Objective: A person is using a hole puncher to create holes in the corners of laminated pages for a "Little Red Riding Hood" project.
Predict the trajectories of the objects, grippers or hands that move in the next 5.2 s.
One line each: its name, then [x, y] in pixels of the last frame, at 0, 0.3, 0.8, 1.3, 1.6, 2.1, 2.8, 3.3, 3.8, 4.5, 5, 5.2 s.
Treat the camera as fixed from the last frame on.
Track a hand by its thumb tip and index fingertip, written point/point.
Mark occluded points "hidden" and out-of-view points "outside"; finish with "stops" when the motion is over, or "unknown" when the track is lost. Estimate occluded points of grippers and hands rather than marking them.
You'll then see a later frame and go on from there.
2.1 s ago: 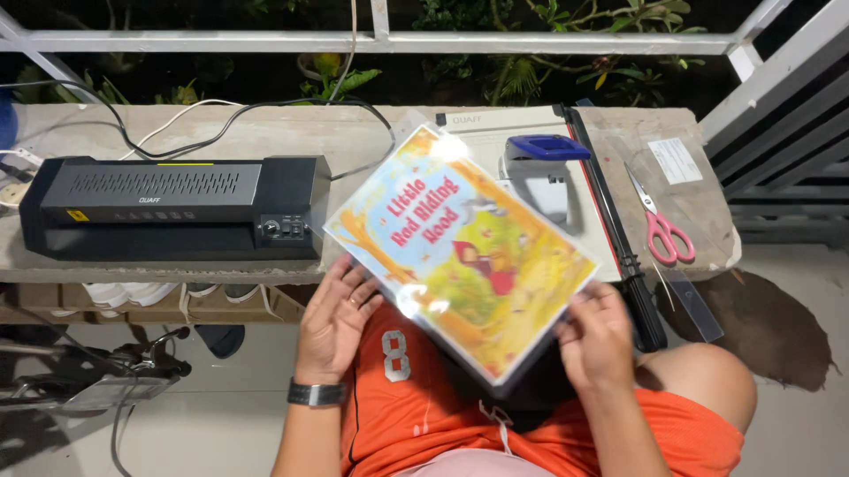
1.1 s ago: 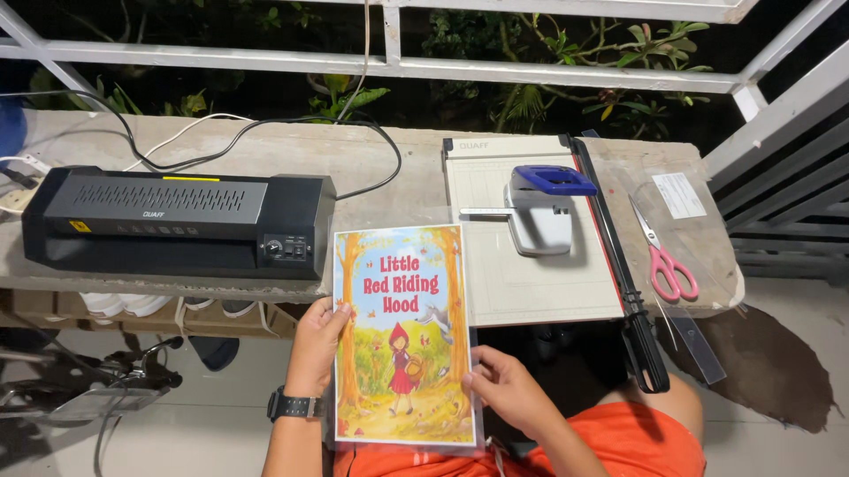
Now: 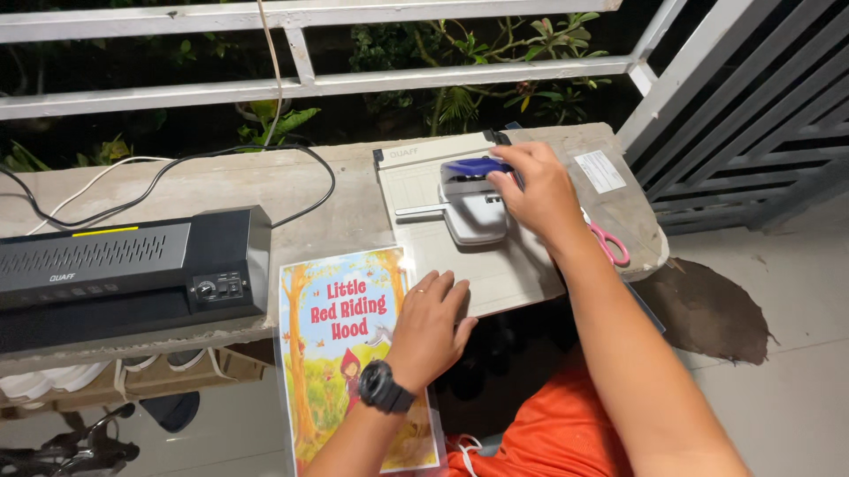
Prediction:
blue and white hole puncher: [475, 200] [478, 202] [492, 252] [478, 260] [480, 242] [465, 242] [469, 240] stops
left hand: [475, 327]/[468, 289] [484, 319]/[470, 283] [445, 273]/[420, 254] [405, 267]/[442, 263] [418, 255]/[458, 259] [433, 254]/[452, 250] [448, 261]/[454, 243] [451, 262]/[461, 250] [445, 252]/[452, 247] stops
right hand: [494, 185]/[496, 156] [503, 179]/[499, 167] [529, 246]/[530, 231] [523, 260]/[524, 236] [516, 205]/[517, 177] [450, 193]/[442, 188] [473, 261]/[478, 248] [462, 258]/[468, 239] [482, 258]/[475, 236] [483, 254]/[477, 238] [512, 240]/[511, 212] [526, 232]/[527, 208]

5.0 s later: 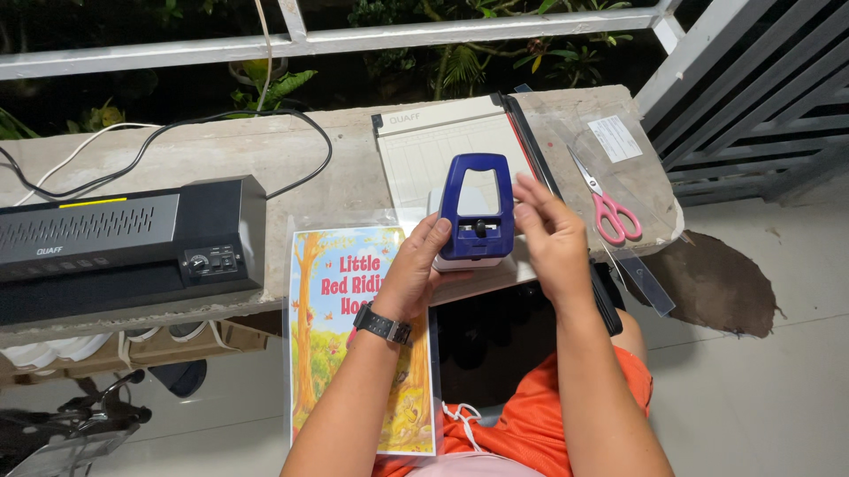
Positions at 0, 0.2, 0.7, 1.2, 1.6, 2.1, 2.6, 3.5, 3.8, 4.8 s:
blue and white hole puncher: [475, 211] [473, 210] [471, 209] [480, 212] [489, 169] [486, 160] [486, 160] [499, 163] [463, 163] [462, 174]
left hand: [449, 226]/[457, 219] [446, 225]/[457, 218] [445, 224]/[456, 219] [452, 227]/[441, 206] [458, 250]/[462, 261] [463, 252]/[464, 260] [465, 255]/[464, 262] [482, 274]/[479, 290] [486, 280]/[486, 291] [474, 264]/[472, 281]
right hand: [518, 215]/[519, 184] [534, 206]/[536, 180] [510, 232]/[513, 207] [511, 191]/[506, 181] [523, 150]/[518, 140] [539, 193]/[543, 179] [552, 149]/[546, 128] [510, 124]/[513, 97] [489, 129]/[491, 118] [411, 378]/[399, 356]

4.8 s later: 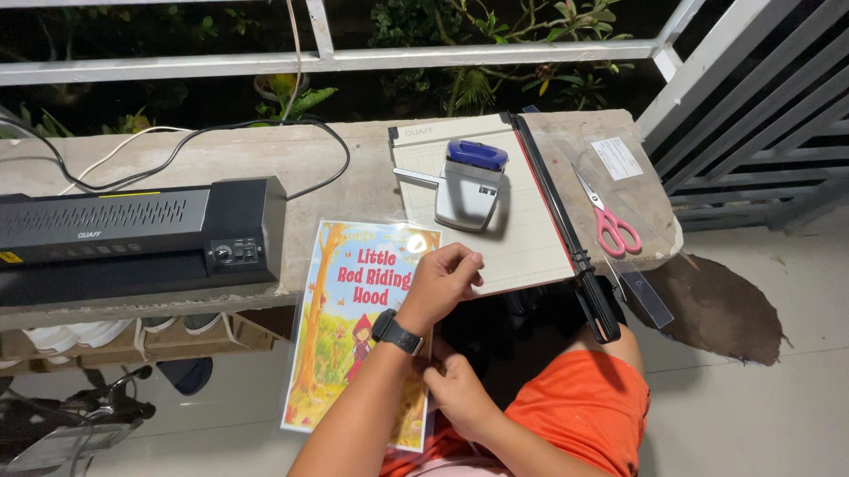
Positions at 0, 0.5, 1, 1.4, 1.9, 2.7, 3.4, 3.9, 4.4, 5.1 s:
laminated Little Red Riding Hood page: [366, 329] [370, 367] [379, 327] [378, 293] [377, 274] [381, 267] [392, 263] [390, 261] stops
left hand: [480, 263]/[477, 280] [356, 266]/[361, 266] [406, 270]/[408, 262] [448, 257]/[449, 243] [459, 246]/[457, 232] [466, 242]/[459, 230] [467, 236]/[467, 217] [466, 235]/[467, 216] [467, 232]/[466, 218] [474, 262]/[466, 213]
right hand: [415, 372]/[405, 351] [422, 401]/[409, 385] [435, 361]/[423, 348] [429, 333]/[420, 319] [427, 314]/[418, 303] [430, 306]/[422, 299] [442, 314]/[434, 321] [467, 298]/[464, 313] [482, 197]/[486, 193] [477, 195]/[484, 194]

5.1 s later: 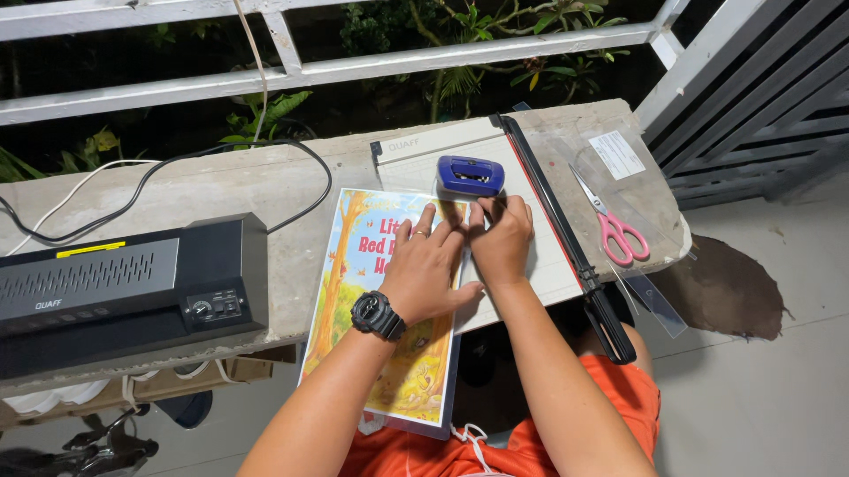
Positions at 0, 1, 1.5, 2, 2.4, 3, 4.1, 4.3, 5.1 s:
laminated Little Red Riding Hood page: [385, 305] [382, 305] [382, 305] [384, 306] [385, 304] [395, 308] [418, 321] stops
blue and white hole puncher: [468, 195] [468, 196] [468, 196] [468, 197] [469, 196] [465, 195] [453, 191] stops
left hand: [479, 292]/[466, 238] [476, 294]/[465, 239] [476, 295]/[464, 239] [478, 295]/[466, 239] [478, 291]/[466, 237] [482, 284]/[467, 235] [489, 276]/[466, 230] stops
right hand: [476, 215]/[482, 214] [479, 215]/[482, 216] [491, 210]/[486, 216] [497, 210]/[494, 217] [483, 217]/[484, 211] [489, 214]/[480, 207] [485, 209]/[469, 204] stops

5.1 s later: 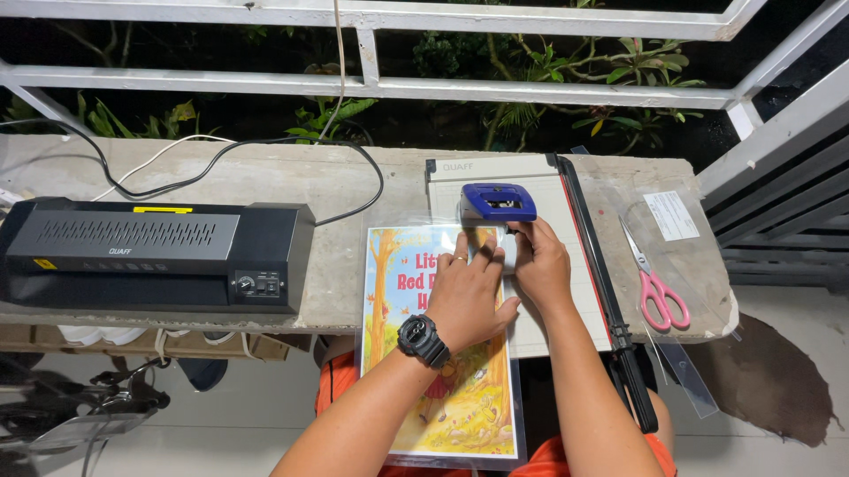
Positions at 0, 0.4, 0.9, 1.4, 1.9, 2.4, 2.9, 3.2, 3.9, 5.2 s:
left hand: [519, 309]/[502, 260] [518, 308]/[501, 260] [518, 308]/[501, 260] [519, 308]/[501, 260] [519, 308]/[501, 259] [518, 307]/[501, 259] [520, 306]/[503, 259] [520, 306]/[502, 260] [505, 288]/[503, 258] [496, 286]/[492, 258]
right hand: [524, 241]/[509, 233] [523, 242]/[508, 234] [523, 242]/[508, 235] [524, 242]/[515, 232] [522, 241]/[511, 240] [521, 242]/[510, 239] [522, 241]/[509, 238] [524, 242]/[512, 237] [508, 243]/[504, 232] [504, 246]/[504, 229]

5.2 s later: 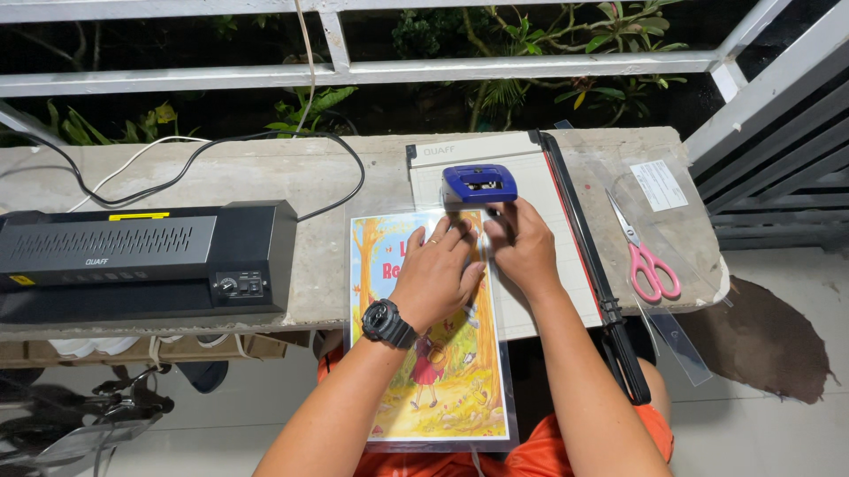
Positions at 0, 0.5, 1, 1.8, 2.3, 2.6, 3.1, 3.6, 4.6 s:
right hand: [489, 229]/[488, 212] [489, 233]/[485, 227] [485, 232]/[486, 225] [484, 230]/[486, 227] [484, 228]/[485, 225] [499, 224]/[496, 214] [512, 218]/[499, 206] [515, 199]/[498, 193] [494, 195]/[503, 204]

